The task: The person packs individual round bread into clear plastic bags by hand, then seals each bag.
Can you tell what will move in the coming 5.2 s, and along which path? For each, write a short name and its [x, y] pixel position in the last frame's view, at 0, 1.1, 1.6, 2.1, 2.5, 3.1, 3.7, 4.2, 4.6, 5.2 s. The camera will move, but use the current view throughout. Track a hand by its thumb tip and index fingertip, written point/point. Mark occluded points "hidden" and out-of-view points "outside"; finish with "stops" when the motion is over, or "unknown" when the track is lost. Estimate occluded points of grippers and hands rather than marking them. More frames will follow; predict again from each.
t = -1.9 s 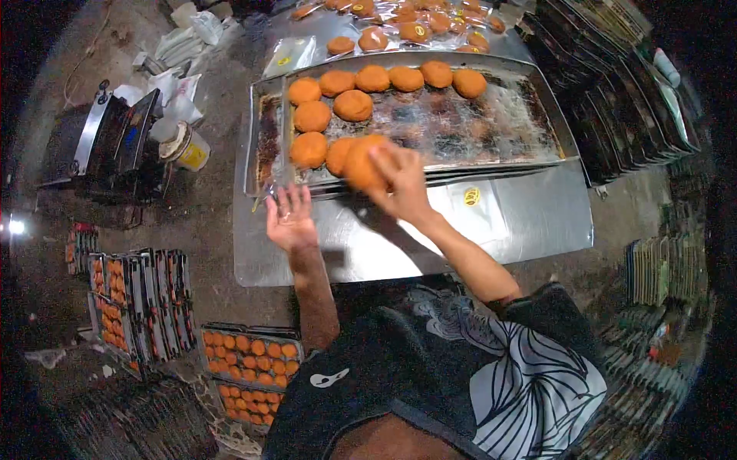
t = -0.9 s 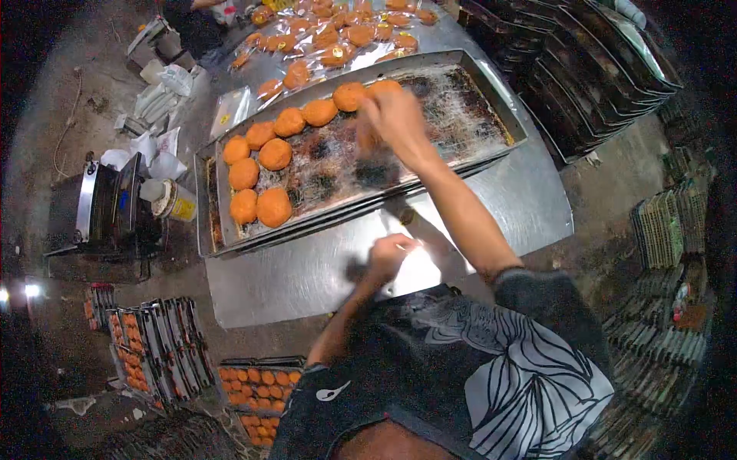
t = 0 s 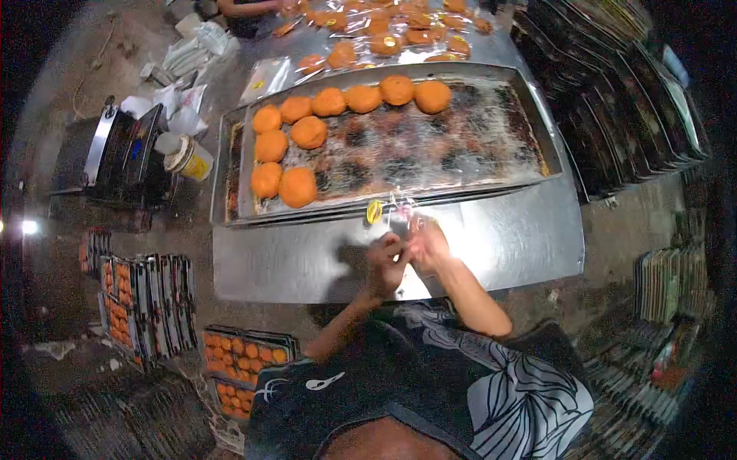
round orange bun: [298, 186] [319, 213] [357, 200] outside hidden hidden hidden hidden hidden hidden
round orange bun: [271, 146] [271, 146] [271, 146] [271, 146] [271, 146] [260, 145] [379, 177] stops
round orange bun: [267, 120] [267, 120] [267, 120] [267, 120] [267, 120] [267, 120] [327, 145] [301, 203] [408, 149] hidden
clear plastic bag with yellow label: [391, 215] [272, 183] [343, 187] outside hidden hidden hidden hidden hidden hidden
clear plastic bag with yellow label: hidden hidden hidden hidden [430, 249] [229, 240] [220, 227] [283, 192] [410, 145] hidden
left hand: [408, 248]/[405, 235] [286, 192]/[279, 181] [354, 217]/[365, 186] [439, 263]/[443, 261] [437, 259]/[435, 256] [217, 242]/[221, 231] [210, 239]/[211, 228] [286, 205]/[305, 183] [423, 260]/[423, 244] [438, 254]/[439, 256]
right hand: [407, 217]/[398, 212] [321, 201]/[342, 185] [369, 194]/[399, 174] [408, 182]/[411, 165] [443, 262]/[445, 264] [240, 165]/[248, 157] [326, 160]/[324, 144] [301, 223]/[313, 167] [414, 126]/[418, 118] [446, 266]/[446, 275]

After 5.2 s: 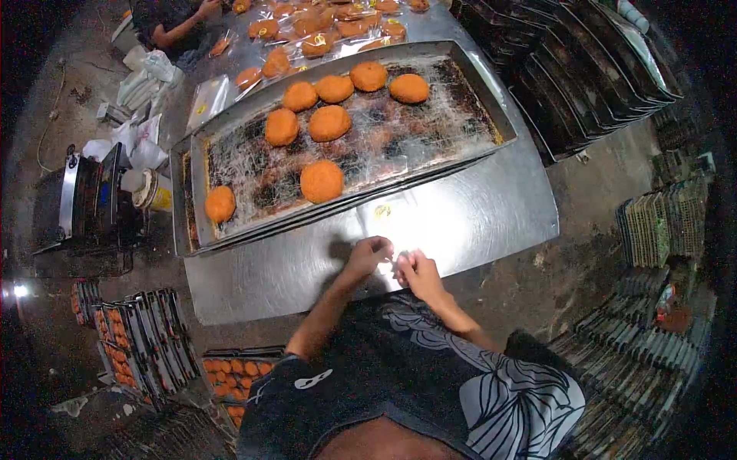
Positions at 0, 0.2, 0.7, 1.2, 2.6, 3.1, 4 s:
round orange bun: [321, 181] [321, 181] [321, 181] [320, 181] [313, 216] [311, 231] [317, 224]
clear plastic bag with yellow label: [387, 230] [383, 234] [373, 242] [252, 239] [231, 207] [237, 230] [274, 213]
left hand: [393, 247]/[395, 248] [388, 258]/[390, 257] [362, 250]/[361, 247] [246, 237]/[254, 226] [263, 231]/[270, 210] [276, 244]/[274, 212] [278, 231]/[302, 209]
right hand: [402, 258]/[406, 267] [397, 257]/[398, 264] [374, 274]/[370, 255] [297, 210]/[309, 196] [295, 229]/[317, 205] [297, 242]/[315, 224] [306, 244]/[347, 210]

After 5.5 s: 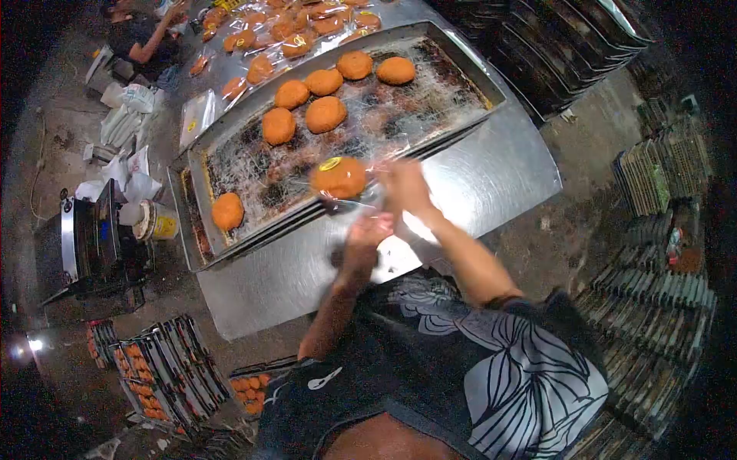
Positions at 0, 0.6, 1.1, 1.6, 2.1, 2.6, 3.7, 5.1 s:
round orange bun: [395, 71] [395, 71] [395, 71] [395, 71] [395, 71] [395, 71] [395, 71] [355, 139]
round orange bun: [325, 114] [325, 114] [325, 114] [325, 114] [290, 177] [319, 184] hidden hidden
clear plastic bag with yellow label: hidden [402, 203] [402, 205] [303, 172] [244, 205] [320, 184] hidden hidden
clear plastic bag with yellow label: hidden hidden hidden hidden hidden hidden [392, 134] [356, 133]
left hand: [390, 233]/[389, 217] [405, 217]/[405, 213] [417, 236]/[412, 234] [301, 183]/[312, 169] [232, 215]/[231, 200] [363, 212]/[365, 206] [398, 196]/[388, 180] [390, 212]/[387, 205]
right hand: [371, 172]/[371, 161] [408, 229]/[407, 225] [427, 242]/[430, 233] [329, 166]/[315, 172] [293, 176]/[301, 149] [339, 167]/[339, 166] [424, 132]/[399, 129] [363, 104]/[364, 108]

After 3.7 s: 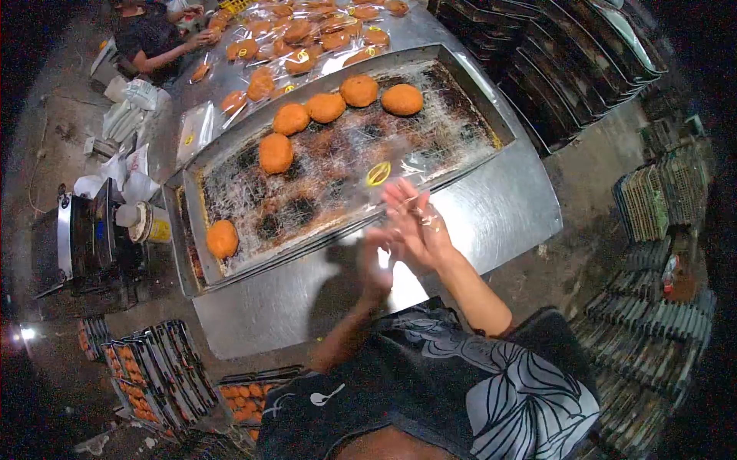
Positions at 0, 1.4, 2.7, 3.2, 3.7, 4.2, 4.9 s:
round orange bun: [275, 153] [275, 153] [275, 153] [208, 257] [294, 230] [345, 49] hidden
round orange bun: [402, 100] [354, 187] hidden hidden hidden hidden hidden
clear plastic bag with yellow label: [394, 187] [355, 185] hidden hidden hidden hidden hidden
clear plastic bag with yellow label: hidden hidden [219, 268] [184, 260] [276, 211] [345, 49] hidden
left hand: [396, 246]/[386, 230] [385, 261]/[384, 252] [236, 274]/[238, 259] [189, 273]/[190, 253] [287, 240]/[307, 217] [408, 273]/[401, 260] [405, 248]/[404, 245]
right hand: [427, 191]/[401, 179] [365, 154]/[366, 157] [248, 220]/[255, 200] [233, 277]/[200, 247] [303, 247]/[313, 198] [334, 129]/[337, 93] [405, 225]/[398, 229]

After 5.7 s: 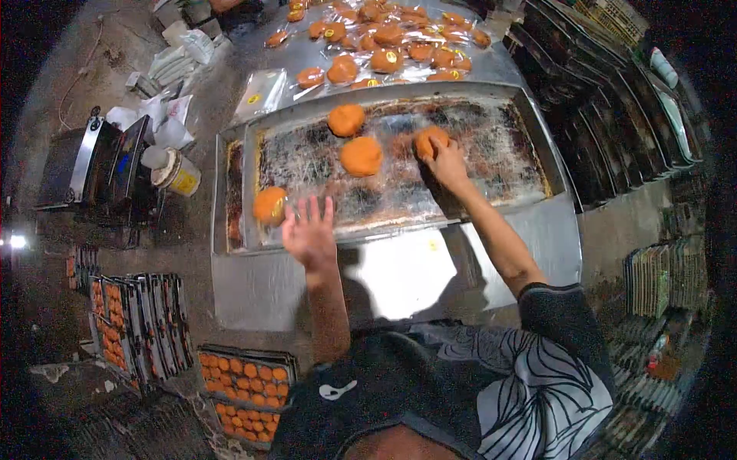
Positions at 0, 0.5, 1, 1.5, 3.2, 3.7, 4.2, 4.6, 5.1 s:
round orange bun: [362, 155] [362, 155] [362, 155] [362, 155] [362, 155] [362, 155] [291, 226] [385, 228] [407, 246]
round orange bun: [431, 143] [399, 226] [406, 242] [431, 232] hidden hidden hidden hidden hidden
clear plastic bag with yellow label: [295, 214] [348, 213] [378, 216] [386, 199] hidden hidden hidden hidden hidden
clear plastic bag with yellow label: hidden hidden hidden hidden [457, 277] [281, 261] [246, 256] [325, 214] [384, 213]
left hand: [288, 215]/[290, 203] [373, 225]/[364, 198] [394, 238]/[411, 211] [417, 240]/[421, 208] [451, 282]/[449, 282] [281, 258]/[291, 248] [264, 260]/[262, 247] [349, 236]/[324, 209] [383, 247]/[400, 225]
right hand: [423, 157]/[431, 138] [412, 262]/[435, 214] [414, 281]/[447, 234] [425, 268]/[458, 230] [460, 284]/[461, 276] [323, 239]/[316, 235] [297, 245]/[304, 198] [386, 236]/[417, 189] [404, 245]/[437, 200]

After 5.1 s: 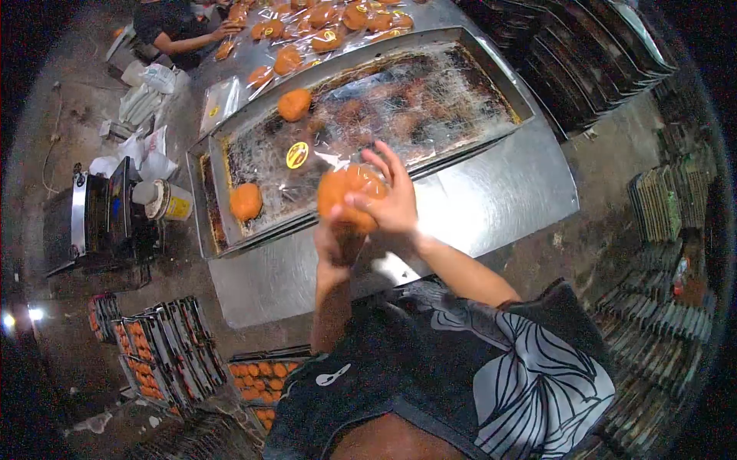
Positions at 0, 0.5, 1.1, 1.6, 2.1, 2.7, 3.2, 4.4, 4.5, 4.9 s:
round orange bun: [245, 201] [245, 201] [245, 201] [243, 203] [250, 218] [379, 168] hidden hidden hidden hidden
round orange bun: [295, 105] [295, 105] [295, 105] [295, 105] [295, 105] [295, 105] [295, 105] [295, 105] [295, 105] [242, 168]
round orange bun: [351, 198] [360, 1] hidden hidden hidden hidden hidden hidden hidden hidden
clear plastic bag with yellow label: [322, 172] [362, 1] hidden hidden hidden hidden hidden hidden hidden hidden
clear plastic bag with yellow label: hidden hidden [409, 229] [226, 277] [211, 244] [383, 170] hidden hidden hidden hidden
clear plastic bag with yellow label: hidden hidden hidden hidden hidden hidden [424, 218] [290, 191] [258, 214] [201, 252]
left hand: [329, 204]/[346, 181] [422, 242]/[420, 229] [424, 234]/[422, 229] [218, 284]/[218, 274] [216, 245]/[218, 228] [399, 218]/[402, 207] [424, 229]/[425, 225] [292, 209]/[298, 199] [257, 218]/[268, 208] [187, 263]/[192, 252]
right hand: [347, 197]/[372, 147] [352, 112]/[352, 87] [425, 235]/[423, 229] [239, 222]/[232, 205] [248, 242]/[221, 216] [385, 147]/[389, 134] [444, 253]/[440, 243] [320, 184]/[302, 191] [278, 186]/[278, 180] [241, 182]/[233, 163]

